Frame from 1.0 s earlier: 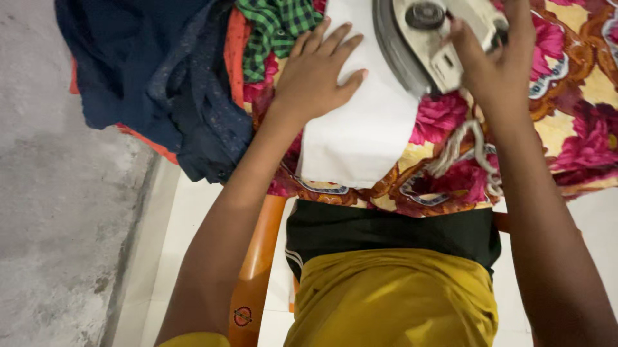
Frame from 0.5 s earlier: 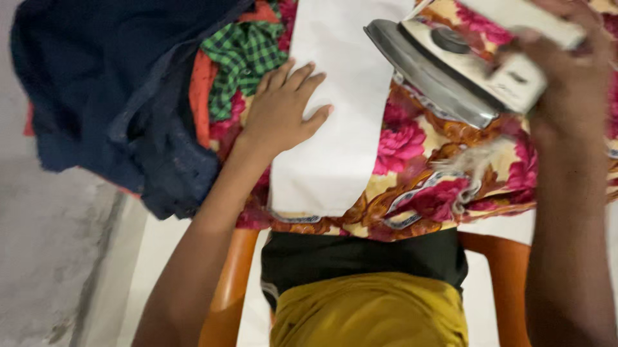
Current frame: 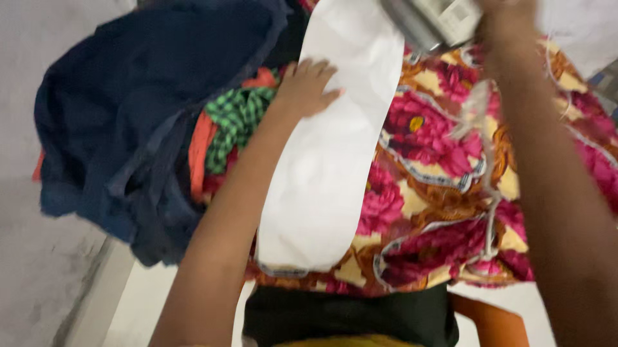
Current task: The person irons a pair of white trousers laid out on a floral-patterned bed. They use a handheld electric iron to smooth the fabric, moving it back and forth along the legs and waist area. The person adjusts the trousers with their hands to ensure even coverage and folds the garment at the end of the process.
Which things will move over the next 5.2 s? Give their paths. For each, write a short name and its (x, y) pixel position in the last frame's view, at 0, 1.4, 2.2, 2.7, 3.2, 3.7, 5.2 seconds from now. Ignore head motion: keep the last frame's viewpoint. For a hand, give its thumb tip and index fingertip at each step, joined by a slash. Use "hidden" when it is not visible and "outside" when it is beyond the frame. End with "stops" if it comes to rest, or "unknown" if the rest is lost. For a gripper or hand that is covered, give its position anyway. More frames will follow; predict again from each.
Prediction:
white electric iron: hidden (392, 114) (375, 124) (367, 127) (349, 157) (341, 210) (383, 65)
left hand: (343, 92)/(334, 68) (308, 85)/(313, 66) (335, 85)/(340, 75) (335, 89)/(342, 73) (336, 92)/(341, 77) (334, 92)/(340, 78) (325, 86)/(329, 63)

